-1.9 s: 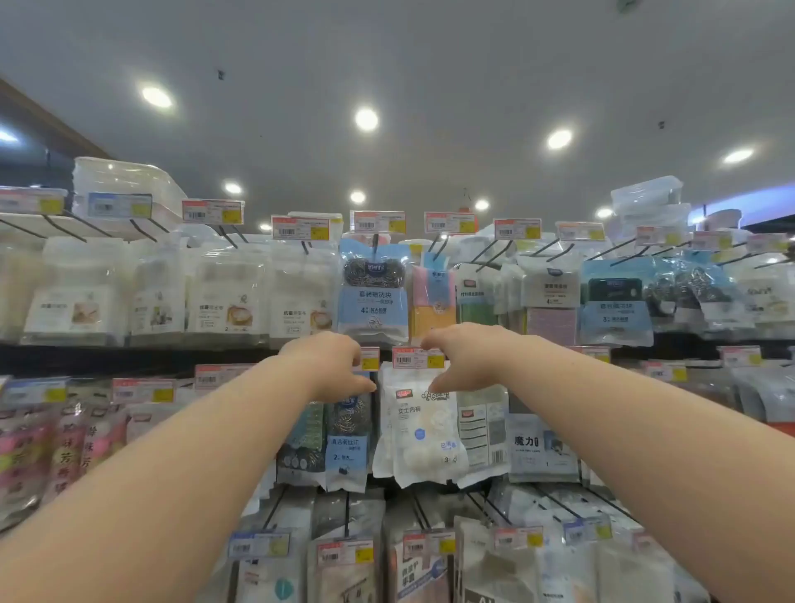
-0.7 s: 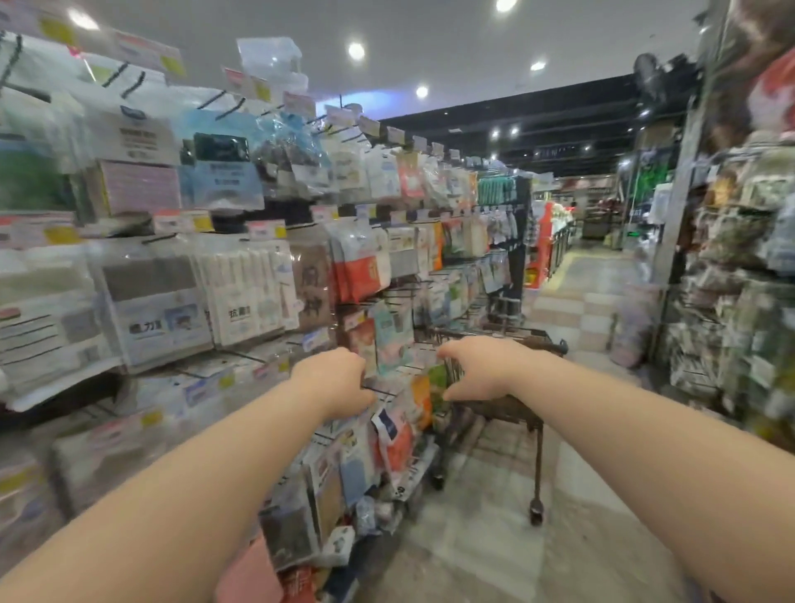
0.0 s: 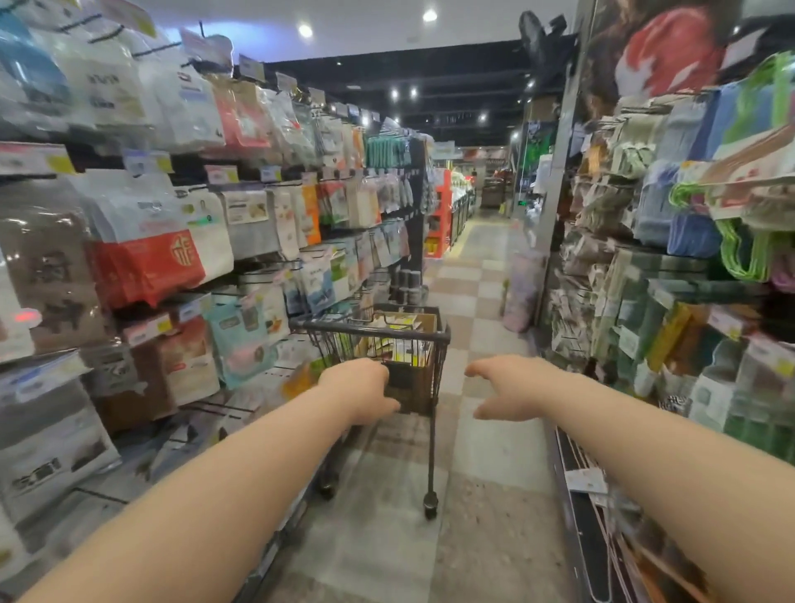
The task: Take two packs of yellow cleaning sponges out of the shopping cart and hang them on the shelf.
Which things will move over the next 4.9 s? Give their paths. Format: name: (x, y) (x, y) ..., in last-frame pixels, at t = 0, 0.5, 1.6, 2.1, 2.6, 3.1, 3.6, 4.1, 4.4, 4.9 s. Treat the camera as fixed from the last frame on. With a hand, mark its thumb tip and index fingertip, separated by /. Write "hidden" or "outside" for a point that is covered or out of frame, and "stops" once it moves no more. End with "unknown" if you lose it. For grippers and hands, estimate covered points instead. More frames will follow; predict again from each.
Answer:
left hand: (401, 400)/(381, 391) (433, 320)/(424, 314) (472, 279)/(463, 279) (464, 264)/(455, 264) (453, 268)/(446, 271) (435, 279)/(428, 283) (415, 282)/(409, 288) (419, 292)/(417, 300) (424, 298)/(423, 306) (411, 310)/(411, 321)
right hand: (467, 407)/(459, 369) (473, 319)/(472, 299) (500, 271)/(493, 262) (486, 252)/(479, 246) (470, 251)/(459, 248) (449, 260)/(438, 258) (419, 264)/(407, 265) (402, 277)/(392, 282) (398, 285)/(393, 290) (391, 304)/(385, 312)

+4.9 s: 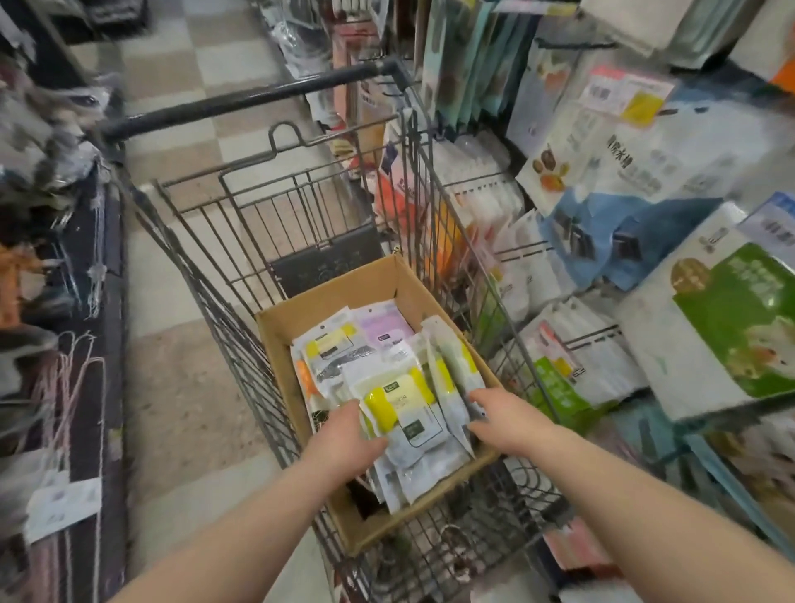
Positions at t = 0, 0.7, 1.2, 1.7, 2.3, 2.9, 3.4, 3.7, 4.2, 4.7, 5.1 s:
yellow sponge pack: (400, 408) (385, 417) (352, 434) (360, 402) (636, 470) hidden hidden hidden hidden hidden hidden
yellow sponge pack: (445, 388) (426, 387) (410, 405) (444, 366) outside hidden hidden hidden hidden hidden hidden
left hand: (388, 435)/(358, 396) (386, 415)/(362, 416) (360, 434)/(343, 425) (355, 394)/(352, 383) (651, 482)/(647, 434) unknown
right hand: (468, 417)/(463, 389) (445, 391)/(432, 389) (410, 410)/(425, 383) (461, 370)/(470, 350) outside unknown

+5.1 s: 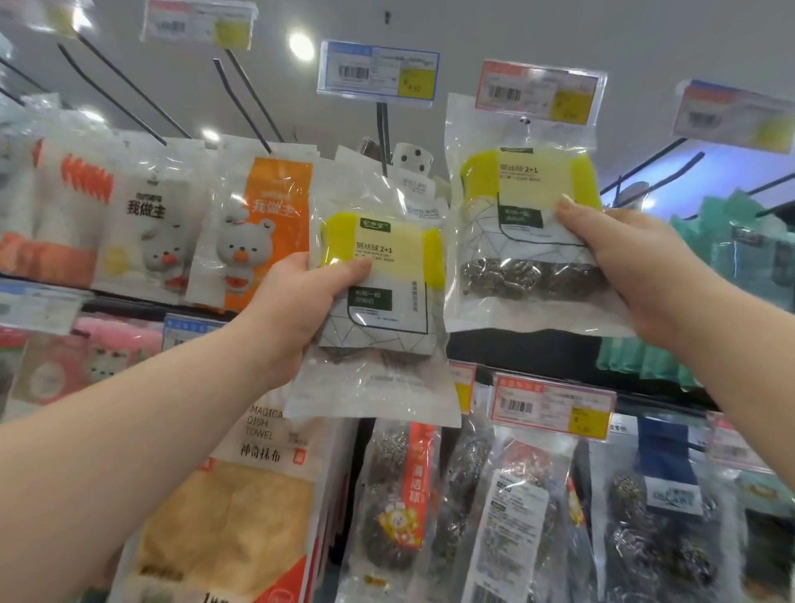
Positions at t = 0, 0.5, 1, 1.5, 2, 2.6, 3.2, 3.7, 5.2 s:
yellow sponge pack: (379, 292) (363, 266) (373, 250) (491, 250) (517, 253) (524, 225) (490, 244) (478, 260) hidden
yellow sponge pack: (528, 218) (514, 242) (494, 263) hidden hidden hidden hidden hidden hidden
left hand: (371, 260)/(367, 262) (351, 243)/(346, 243) (368, 228)/(353, 219) (482, 205)/(446, 224) (481, 218)/(459, 223) (489, 189)/(459, 199) (470, 214)/(458, 232) (459, 242)/(433, 240) unknown
right hand: (552, 198)/(543, 220) (527, 220)/(529, 238) (498, 263)/(525, 261) (526, 209)/(514, 215) (543, 209)/(534, 212) (548, 181)/(546, 185) (505, 230)/(507, 237) (484, 267)/(498, 257) unknown

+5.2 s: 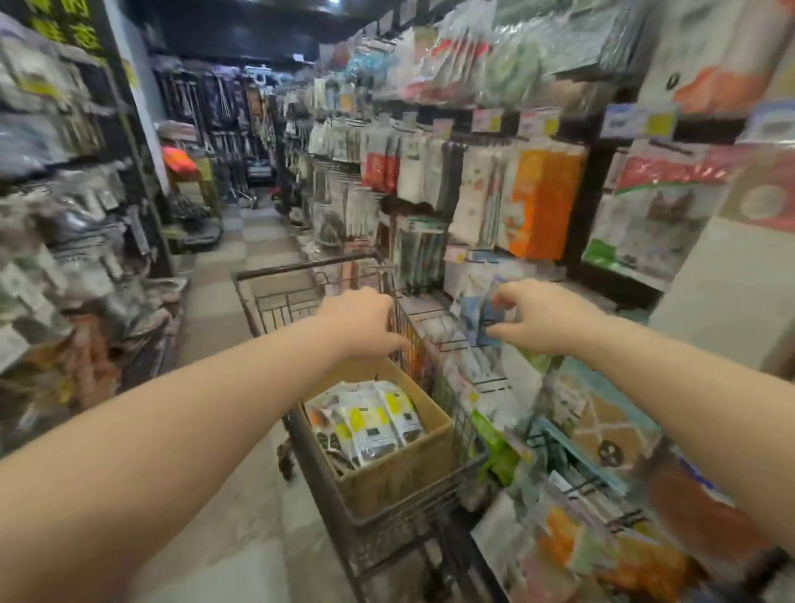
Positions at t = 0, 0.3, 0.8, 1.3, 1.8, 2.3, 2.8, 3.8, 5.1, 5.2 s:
yellow sponge pack: (368, 423) (368, 423) (368, 423) (369, 424) (366, 433) (351, 422) (355, 364) (706, 317) hidden hidden
yellow sponge pack: (399, 410) (399, 410) (399, 410) (400, 410) (394, 421) (387, 417) (404, 352) outside hidden hidden
left hand: (411, 338)/(386, 312) (382, 370)/(364, 356) (378, 384)/(358, 374) (375, 419)/(347, 421) (350, 430)/(343, 437) (357, 426)/(344, 421) (356, 369)/(347, 361) (704, 323)/(693, 296) unknown
right hand: (483, 323)/(488, 302) (435, 353)/(439, 338) (415, 374)/(417, 370) (401, 408)/(408, 407) (399, 413)/(403, 411) (390, 413)/(400, 411) (407, 350)/(420, 351) outside unknown

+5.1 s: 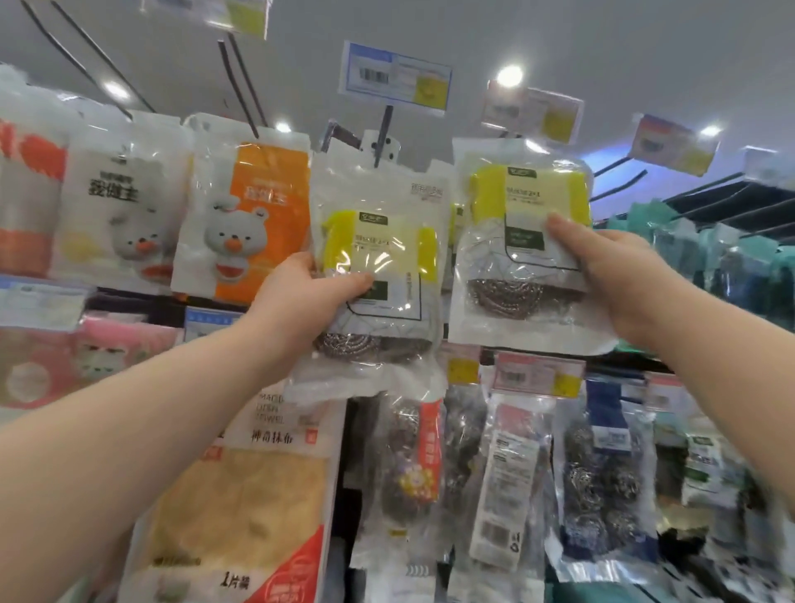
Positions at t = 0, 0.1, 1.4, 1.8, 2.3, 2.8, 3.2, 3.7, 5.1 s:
yellow sponge pack: (376, 276) (384, 273) (396, 244) (465, 244) (517, 238) (528, 214) (525, 218) (525, 211) (510, 230)
yellow sponge pack: (527, 242) (523, 237) (487, 251) (524, 204) hidden hidden hidden hidden hidden
left hand: (377, 279)/(357, 268) (389, 271)/(362, 260) (392, 242)/(368, 230) (454, 243)/(425, 231) (500, 226)/(472, 219) (516, 204)/(496, 201) (506, 211)/(489, 215) (507, 205)/(483, 200) (494, 219)/(481, 223)
right hand: (542, 217)/(537, 242) (541, 210)/(537, 232) (482, 234)/(488, 250) (494, 202)/(485, 220) (538, 200)/(518, 213) (552, 179)/(532, 194) (545, 183)/(533, 197) (555, 159)/(522, 160) (541, 180)/(540, 179)

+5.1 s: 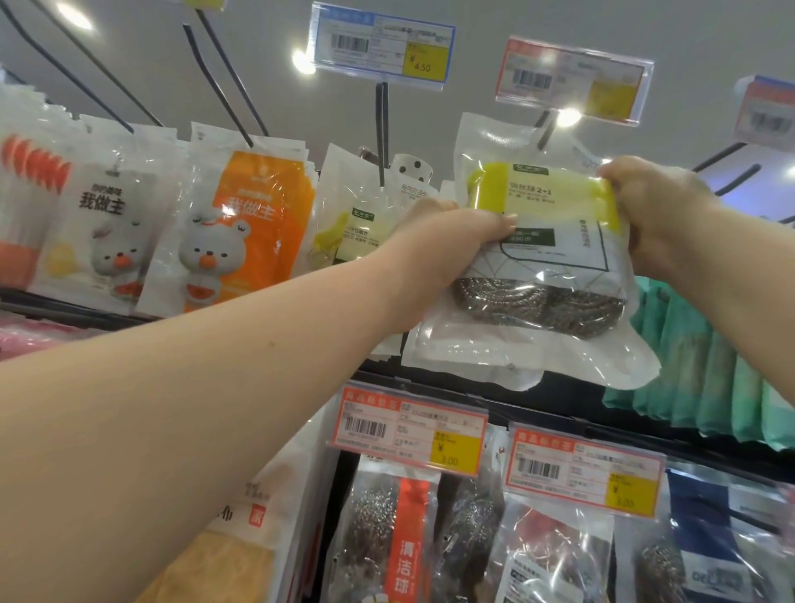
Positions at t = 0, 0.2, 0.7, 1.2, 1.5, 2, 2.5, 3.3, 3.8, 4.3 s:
yellow sponge pack: (540, 246) (525, 256) (504, 266) (493, 276) (513, 274) (394, 254) hidden hidden hidden hidden
left hand: (514, 229)/(499, 236) (504, 247)/(486, 249) (481, 269)/(464, 267) (470, 277)/(435, 276) (467, 276)/(424, 256) outside unknown
right hand: (589, 182)/(588, 183) (570, 190)/(569, 197) (514, 288)/(520, 290) (499, 287)/(519, 290) (519, 282)/(538, 246) (78, 331)/(123, 296) unknown

